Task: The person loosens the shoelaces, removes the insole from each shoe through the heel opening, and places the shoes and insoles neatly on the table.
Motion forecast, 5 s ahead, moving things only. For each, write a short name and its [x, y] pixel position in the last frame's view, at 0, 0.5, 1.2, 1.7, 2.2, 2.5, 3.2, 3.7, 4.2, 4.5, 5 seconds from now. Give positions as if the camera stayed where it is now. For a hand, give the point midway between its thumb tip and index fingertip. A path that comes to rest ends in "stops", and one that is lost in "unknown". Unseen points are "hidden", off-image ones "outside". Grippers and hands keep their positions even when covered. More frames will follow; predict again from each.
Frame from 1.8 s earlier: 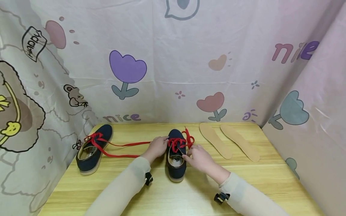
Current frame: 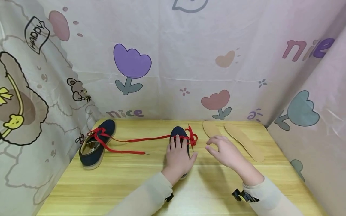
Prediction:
navy shoe with red laces: [180, 151] [178, 150] [173, 150] [161, 149] [146, 148] [136, 147] [123, 146] stops
left hand: [188, 146] [182, 147] [176, 148] [164, 146] [148, 144] [139, 143] [125, 141] [123, 141] [126, 137] [127, 134] [131, 135]
right hand: [204, 146] [209, 144] [216, 142] [219, 141] [224, 139] [227, 138] [232, 135] [233, 136] [236, 136] stops

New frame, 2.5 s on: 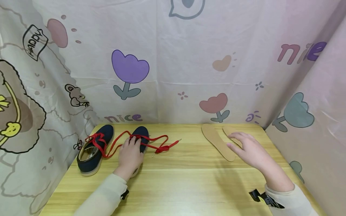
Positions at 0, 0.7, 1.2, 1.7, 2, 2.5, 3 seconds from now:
navy shoe with red laces: [135, 151] [121, 150] stops
left hand: [138, 147] [123, 146] [122, 145] [125, 141] [125, 139] [129, 140] [138, 140]
right hand: [225, 141] [230, 138] [232, 138] [235, 139] [236, 139] [235, 138] [230, 137]

